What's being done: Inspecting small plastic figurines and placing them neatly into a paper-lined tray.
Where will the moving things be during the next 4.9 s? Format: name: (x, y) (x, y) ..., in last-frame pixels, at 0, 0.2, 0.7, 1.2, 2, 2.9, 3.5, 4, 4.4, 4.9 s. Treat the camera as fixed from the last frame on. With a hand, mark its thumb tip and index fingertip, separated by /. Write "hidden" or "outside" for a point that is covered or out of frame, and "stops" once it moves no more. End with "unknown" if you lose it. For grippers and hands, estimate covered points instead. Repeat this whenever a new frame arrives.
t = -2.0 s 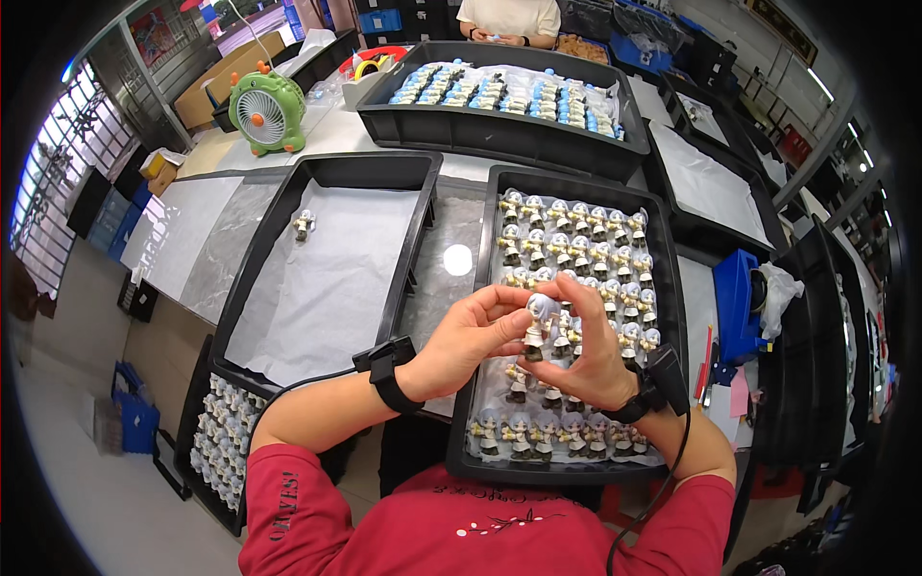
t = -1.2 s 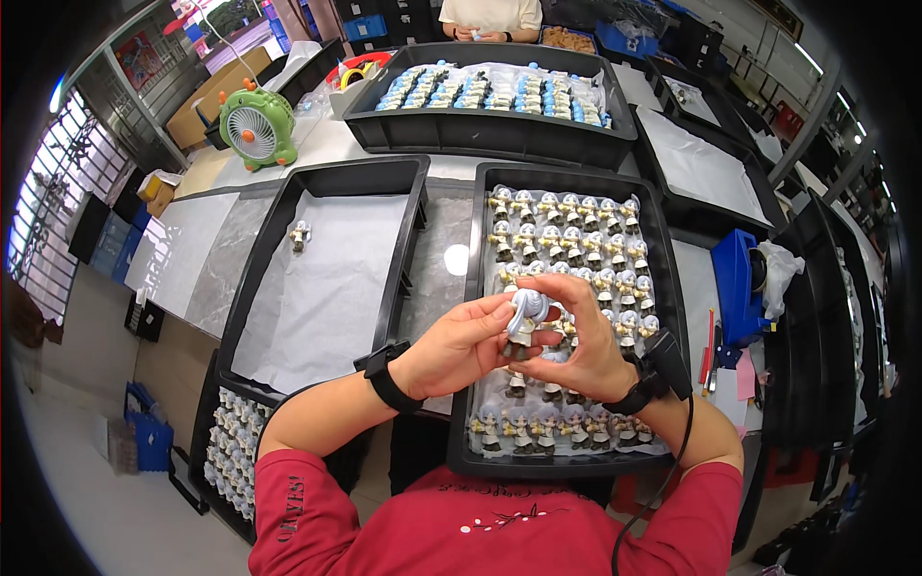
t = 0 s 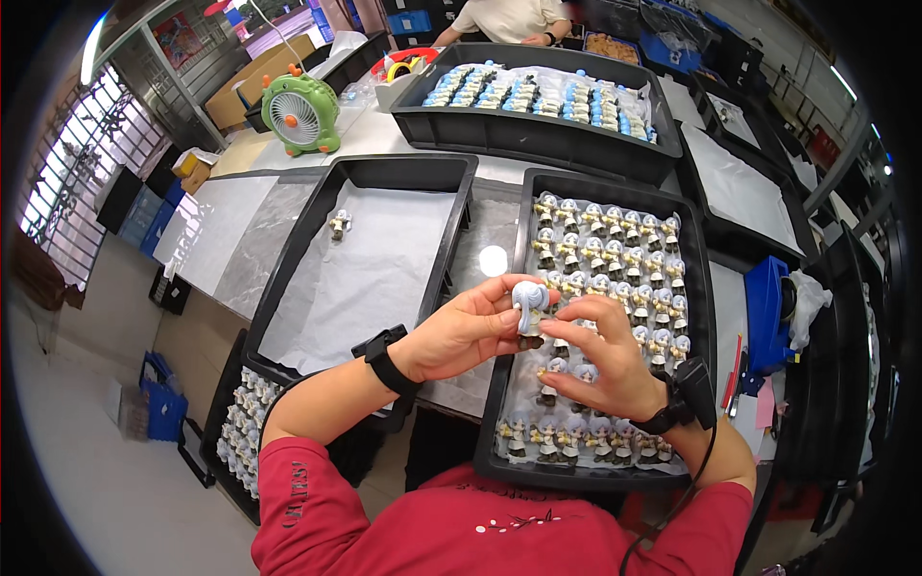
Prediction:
white-haired plastic figurine: (529, 312) (535, 323) (532, 323) (571, 326) (621, 353) (582, 348) (585, 359) (586, 365) (585, 369) (487, 240)
small red sanding strip: hidden hidden hidden hidden (713, 375) (594, 368) (598, 384) (599, 390) hidden hidden
left hand: (517, 308)/(543, 281) (527, 319)/(549, 291) (521, 316)/(545, 288) (522, 320)/(541, 285) (563, 336)/(576, 308) (576, 344)/(594, 318) (580, 356)/(602, 333) (581, 362)/(605, 340) (582, 365)/(605, 348) (495, 236)/(507, 215)
right hand: (554, 376)/(549, 330) (556, 373)/(546, 341) (562, 364)/(562, 353) (727, 285)/(729, 276) (715, 377)/(719, 371) (606, 382)/(604, 364) (614, 393)/(608, 379) (614, 397)/(611, 386) (610, 399)/(593, 389) (722, 319)/(721, 315)

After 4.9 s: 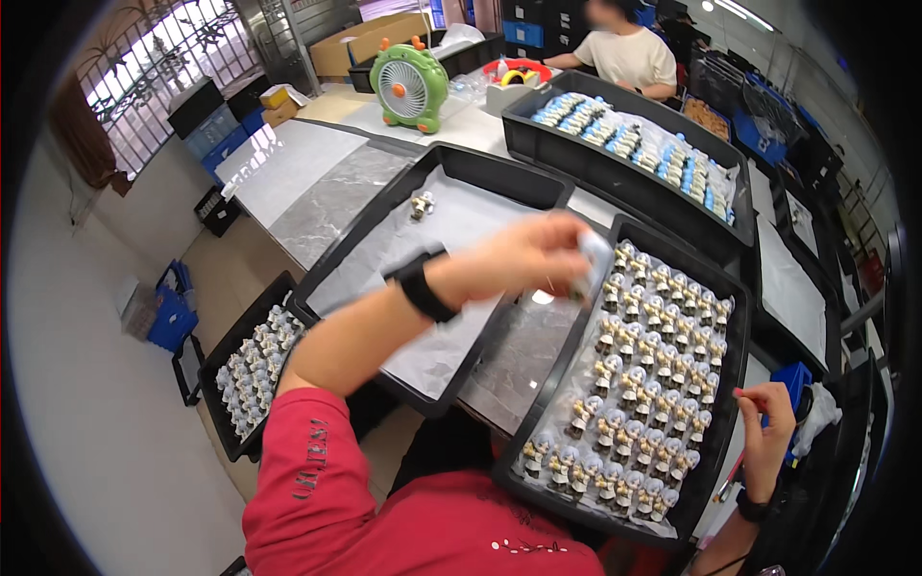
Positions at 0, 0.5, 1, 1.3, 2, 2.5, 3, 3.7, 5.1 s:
white-haired plastic figurine: (589, 265) (447, 170) (445, 177) stops
white-haired plastic figurine: (582, 415) (582, 415) (582, 415) (582, 415) (582, 415) (582, 415) (582, 415) (603, 393) (611, 382)
left hand: (586, 263)/(597, 248) (445, 172)/(440, 165) (438, 181)/(435, 175) (425, 207)/(419, 196) (416, 191)/(408, 190) (421, 202)/(416, 202) (427, 192)/(416, 187) (607, 356)/(617, 346) (609, 370)/(625, 359)
right hand: (747, 400)/(748, 396) (748, 448)/(758, 433) (751, 444)/(757, 432) (755, 438)/(760, 426) (731, 426)/(737, 412) (640, 424)/(645, 409) (631, 416)/(637, 397) (597, 426)/(619, 366) (597, 416)/(634, 359)

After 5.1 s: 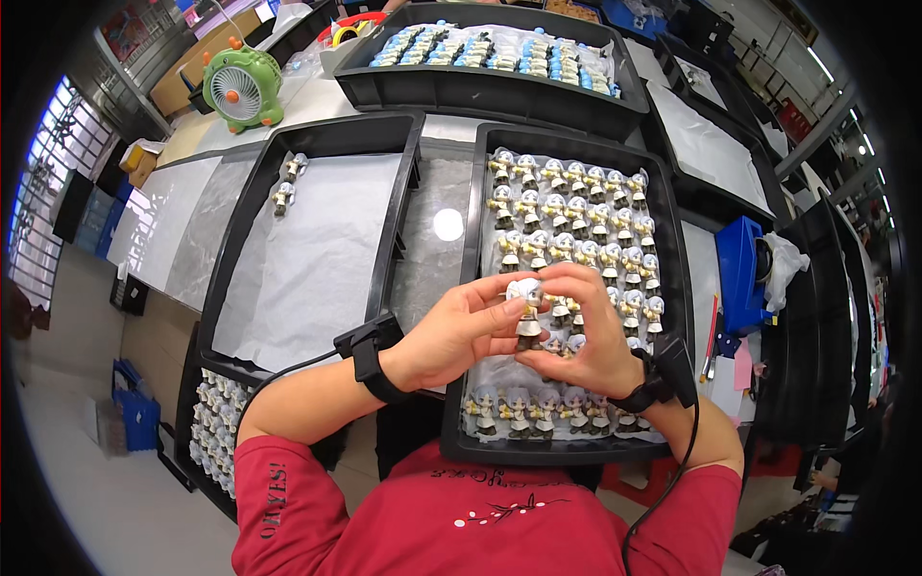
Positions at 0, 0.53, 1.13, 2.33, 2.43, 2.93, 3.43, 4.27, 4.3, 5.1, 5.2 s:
white-haired plastic figurine: (527, 312) (527, 314) (518, 317) (532, 320) (532, 322) (537, 327) stops
small red sanding strip: hidden hidden hidden (554, 342) (544, 344) (572, 345) (558, 348) (585, 347) (579, 348) (554, 348) (549, 347)
left hand: (519, 301)/(539, 279) (513, 300)/(542, 275) (509, 308)/(533, 278) (523, 309)/(544, 283) (525, 313)/(545, 288) (527, 316)/(552, 290) (531, 327)/(557, 298) stops
right hand: (529, 353)/(542, 281) (533, 361)/(555, 335) (735, 272)/(736, 266) (565, 353)/(565, 331) (556, 350)/(556, 331) (559, 357)/(566, 334) (559, 354)/(567, 344) (564, 369)/(565, 338) (568, 365)/(567, 338) (558, 351)/(559, 339) (552, 347)/(551, 337)

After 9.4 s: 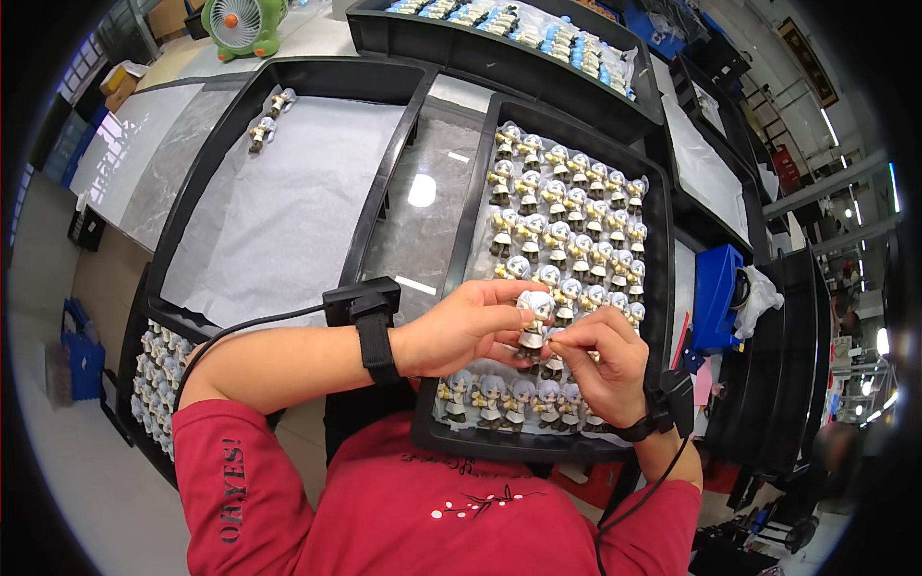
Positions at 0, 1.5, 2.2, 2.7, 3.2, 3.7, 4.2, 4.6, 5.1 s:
white-haired plastic figurine: (533, 325) (534, 331) (537, 330) (538, 317) (533, 321) (543, 327) (547, 328) (307, 94) (286, 122)
small red sanding strip: (553, 343) (572, 330) (641, 302) (676, 286) stops
left hand: (529, 315)/(549, 292) (530, 319)/(552, 297) (532, 325)/(562, 293) (523, 307)/(541, 282) (527, 289)/(553, 287) (528, 297)/(563, 293) (544, 308)/(566, 297) (312, 98)/(304, 83) (287, 130)/(279, 123)
right hand: (558, 347)/(561, 339) (576, 332)/(582, 327) (709, 256)/(711, 253) (574, 342)/(608, 263) (510, 354)/(539, 271) (506, 383)/(563, 263) (517, 371)/(565, 283) (554, 320)/(596, 252) (556, 309)/(580, 249)

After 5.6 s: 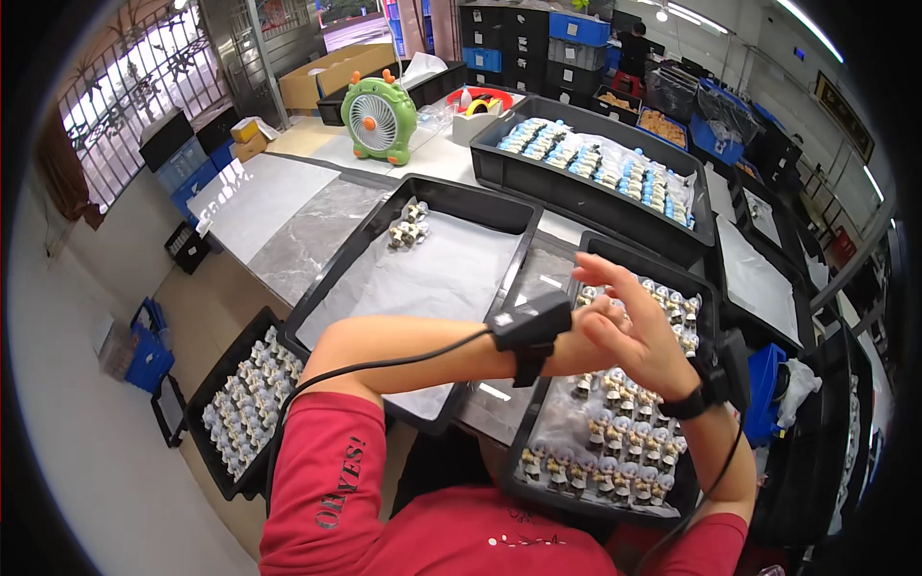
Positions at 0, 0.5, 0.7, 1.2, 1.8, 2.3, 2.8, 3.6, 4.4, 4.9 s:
white-haired plastic figurine: (583, 383) (583, 383) (583, 383) (583, 383) (599, 380) (612, 383) (608, 389) (619, 381) (547, 333) (338, 246)
left hand: (617, 348)/(623, 345) (689, 311)/(692, 316) (676, 288)/(681, 296) (636, 352)/(642, 351) (596, 367)/(606, 340) (599, 356)/(619, 354) (599, 363)/(616, 359) (614, 357)/(628, 356) (543, 303)/(556, 299) (329, 224)/(347, 224)
right hand: (584, 322)/(586, 262) (588, 424)/(586, 394) (586, 415)/(583, 400) (641, 391)/(643, 371) (592, 406)/(606, 348) (600, 421)/(628, 359) (595, 423)/(625, 360) (607, 410)/(632, 356) (620, 383)/(625, 332) (516, 166)/(511, 141)

